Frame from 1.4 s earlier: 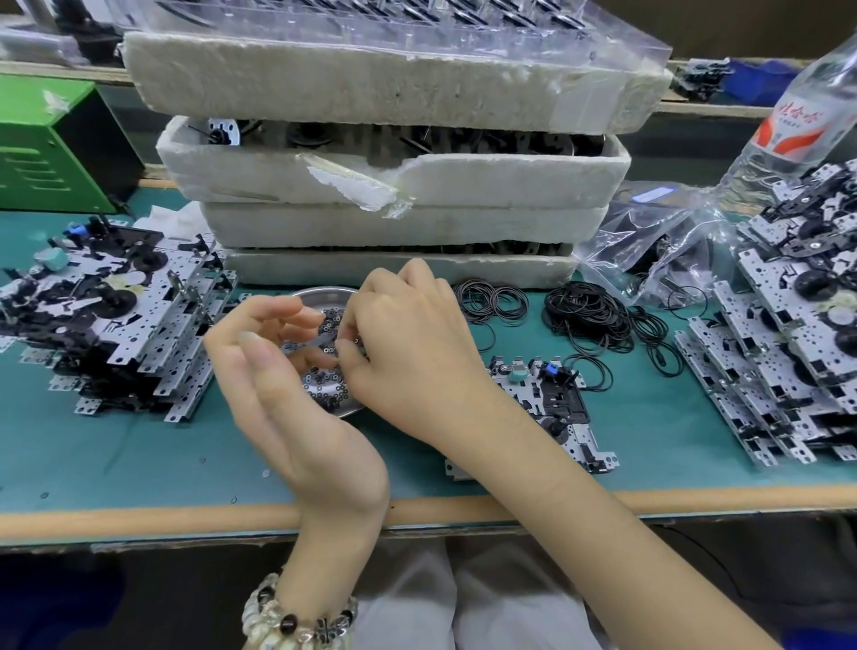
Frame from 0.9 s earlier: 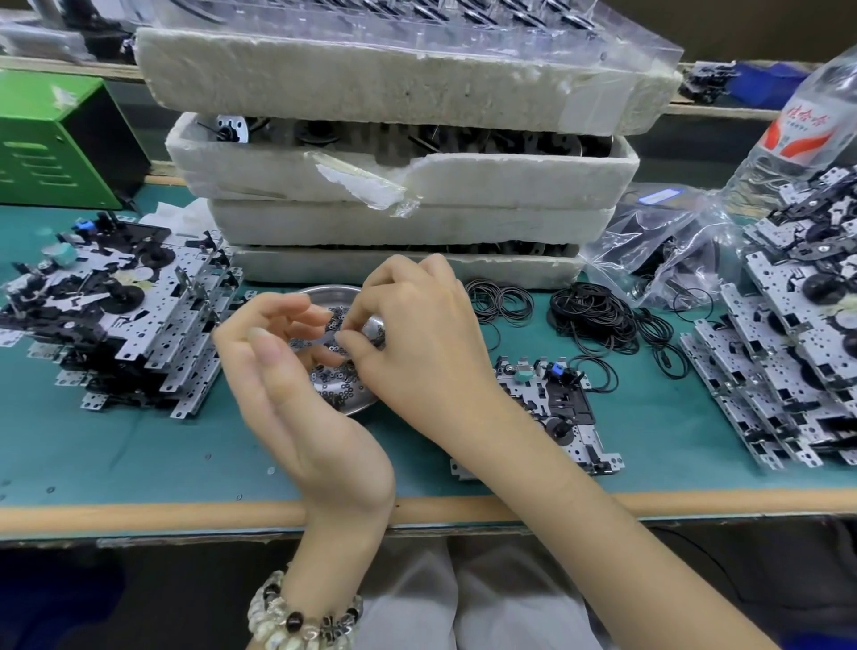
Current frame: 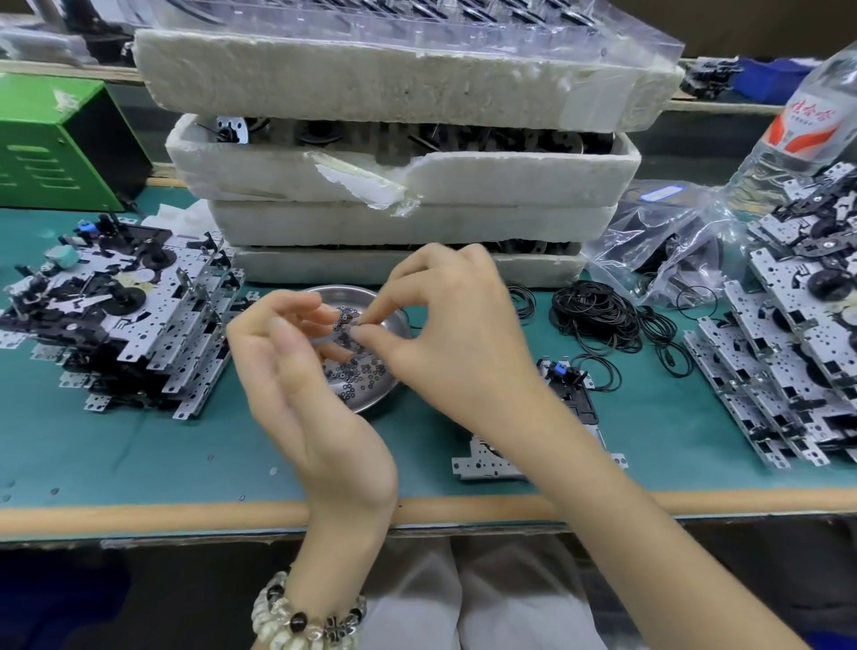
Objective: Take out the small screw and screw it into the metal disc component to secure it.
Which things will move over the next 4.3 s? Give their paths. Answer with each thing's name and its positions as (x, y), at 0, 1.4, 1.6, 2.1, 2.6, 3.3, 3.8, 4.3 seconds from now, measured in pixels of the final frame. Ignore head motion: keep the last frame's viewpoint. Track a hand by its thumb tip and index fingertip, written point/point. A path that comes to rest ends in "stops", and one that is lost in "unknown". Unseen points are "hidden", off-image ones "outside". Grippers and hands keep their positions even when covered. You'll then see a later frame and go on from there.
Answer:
tiny dark screw: (354, 327) (492, 392) (492, 393) hidden hidden hidden hidden hidden
left hand: (274, 317)/(312, 298) (526, 450)/(527, 324) (526, 449)/(521, 316) (529, 443)/(500, 299) (529, 446)/(499, 302) (518, 437)/(494, 301) (519, 437)/(504, 305) (520, 435)/(505, 303)
right hand: (350, 320)/(354, 322) (482, 393)/(485, 378) (482, 394)/(488, 379) (487, 395)/(501, 371) (494, 382)/(501, 356) (500, 370)/(508, 357) (501, 372)/(507, 383) (513, 381)/(520, 393)

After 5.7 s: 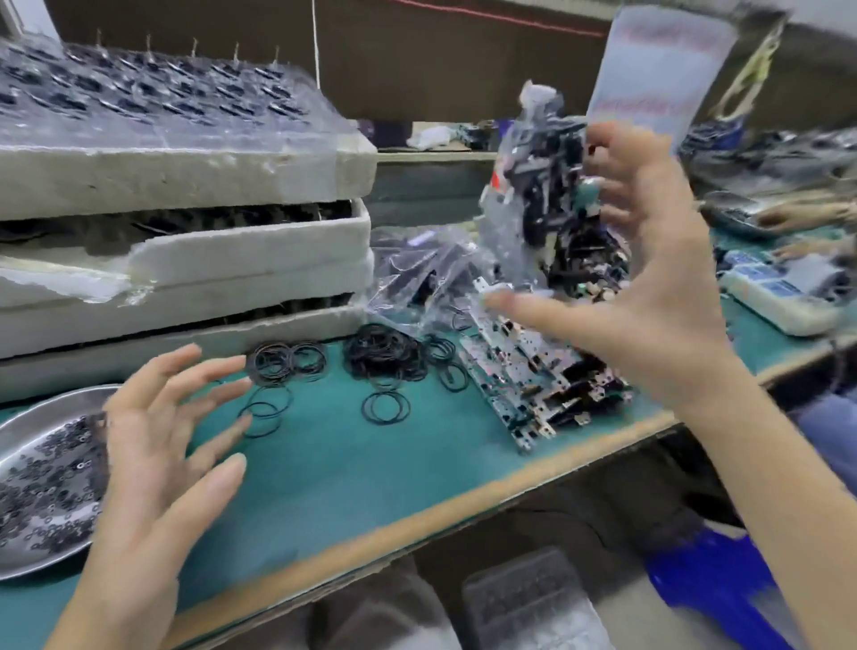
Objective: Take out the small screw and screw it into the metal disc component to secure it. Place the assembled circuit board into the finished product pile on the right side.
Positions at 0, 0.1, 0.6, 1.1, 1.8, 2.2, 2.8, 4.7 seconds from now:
metal circuit board mechanism: (542, 201) (664, 141) (684, 228) (783, 298) (783, 298) (783, 298) hidden hidden
pile of assembled circuit boards: (549, 348) (549, 348) (549, 348) (600, 286) (642, 271) (635, 279) (526, 278) (526, 278)
left hand: (233, 436)/(204, 356) (260, 432)/(275, 355) (555, 327)/(489, 302) (521, 288)/(495, 277) (602, 244)/(564, 252) (587, 244)/(560, 254) (372, 420)/(391, 392) (218, 369)/(195, 462)
right hand: (487, 290)/(566, 142) (593, 203)/(705, 91) (644, 217)/(696, 201) (535, 407)/(598, 294) (586, 378)/(646, 279) (583, 373)/(655, 276) (472, 392)/(477, 381) (413, 362)/(413, 371)

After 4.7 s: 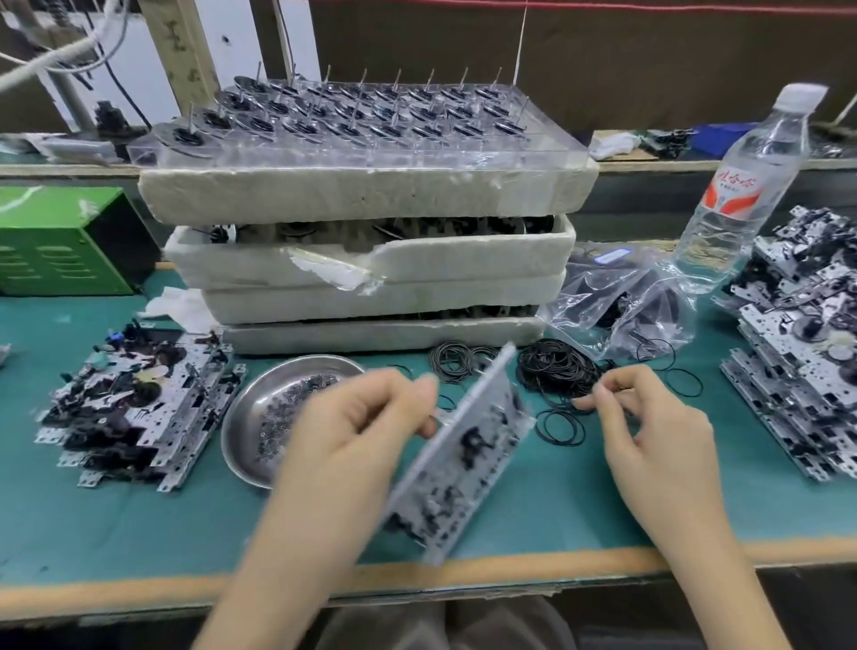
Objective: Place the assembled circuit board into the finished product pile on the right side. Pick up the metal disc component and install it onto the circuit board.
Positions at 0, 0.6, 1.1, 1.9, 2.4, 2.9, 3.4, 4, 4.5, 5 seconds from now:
metal circuit board mechanism: (458, 456) (455, 485) (499, 466) stops
metal disc with spindle: hidden hidden hidden hidden hidden hidden hidden (454, 388) (471, 436) (484, 441)
thin black rubber belt: hidden (577, 409) (589, 405) (608, 399) (614, 395) (609, 396) (608, 396) (617, 401) (478, 435) (514, 423)
left hand: (462, 369)/(429, 445) (409, 402)/(433, 437) (458, 398)/(492, 421) (306, 77)/(290, 84) (333, 87)/(306, 91) (329, 90)/(292, 50) (328, 56)/outside (424, 393)/(378, 379) (438, 436)/(388, 421) (447, 440)/(440, 424)
right hand: (598, 389)/(598, 398) (593, 395)/(594, 399) (555, 425)/(550, 422) (616, 380)/(621, 384) (639, 373)/(642, 358) (629, 381)/(631, 363) (619, 377)/(627, 364) (651, 403)/(629, 398) (501, 437)/(508, 448) (533, 425)/(513, 434)

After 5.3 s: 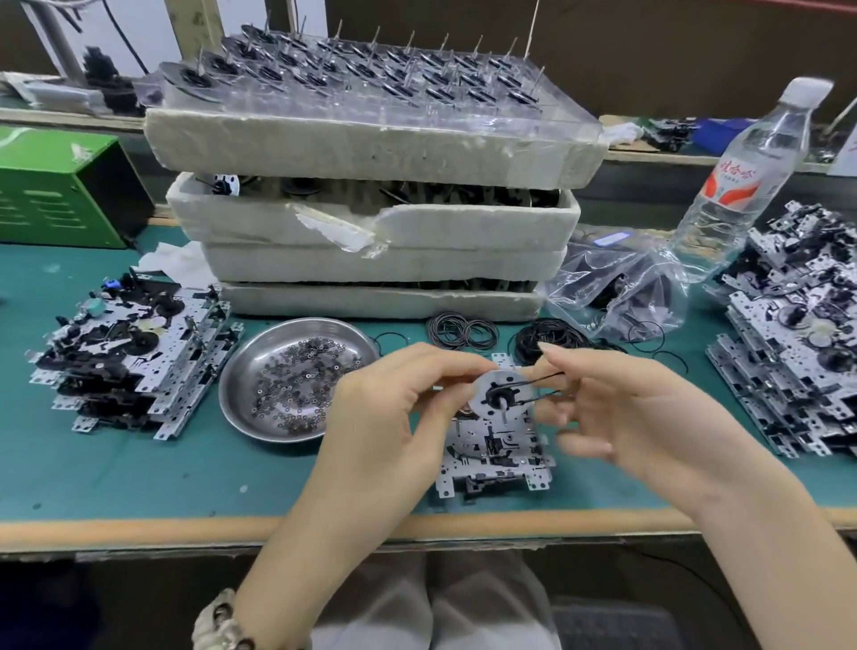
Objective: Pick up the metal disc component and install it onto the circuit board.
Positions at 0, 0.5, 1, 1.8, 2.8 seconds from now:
metal disc with spindle: (498, 397) hidden hidden (531, 408) hidden
left hand: (468, 378)/(499, 363) (487, 370)/(506, 378) (498, 373)/(504, 377) (494, 362)/(470, 394) (551, 387)/(536, 378)
right hand: (528, 378)/(531, 387) (524, 403)/(573, 397) (530, 407)/(571, 403) (528, 427)/(578, 433) (481, 446)/(498, 458)

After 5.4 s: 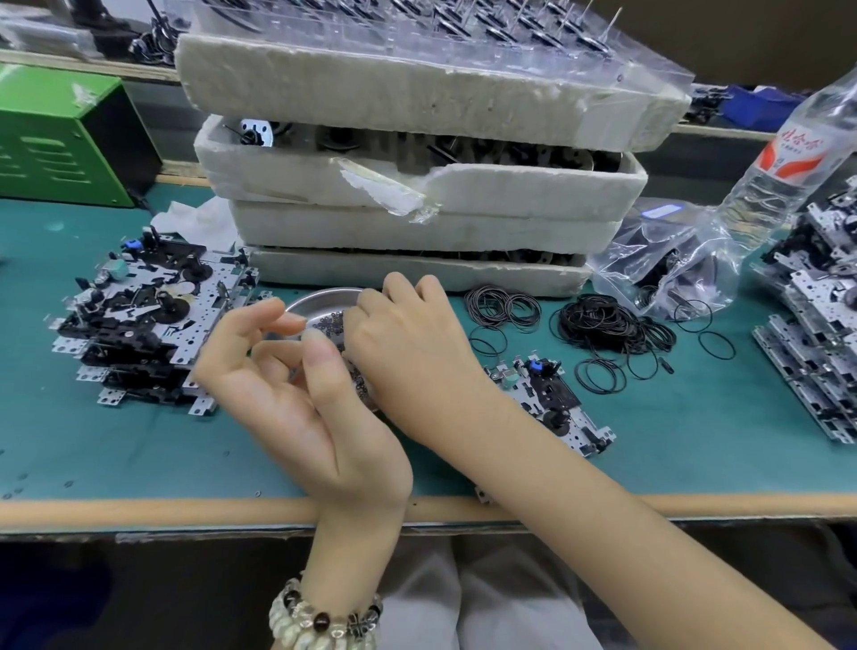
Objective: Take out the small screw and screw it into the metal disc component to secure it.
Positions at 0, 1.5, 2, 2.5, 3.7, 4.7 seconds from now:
metal circuit board mechanism: (542, 415) (530, 428) (531, 424) (538, 425) (524, 420) (512, 421)
left hand: (285, 322)/(294, 314) (540, 475)/(525, 304) (538, 476)/(524, 308) (539, 477)/(523, 306) (540, 457)/(530, 298) (504, 387)/(512, 296)
right hand: (374, 345)/(367, 353) (480, 384)/(493, 391) (469, 387)/(491, 392) (472, 396)/(486, 388) (511, 380)/(510, 381) (516, 478)/(480, 334)

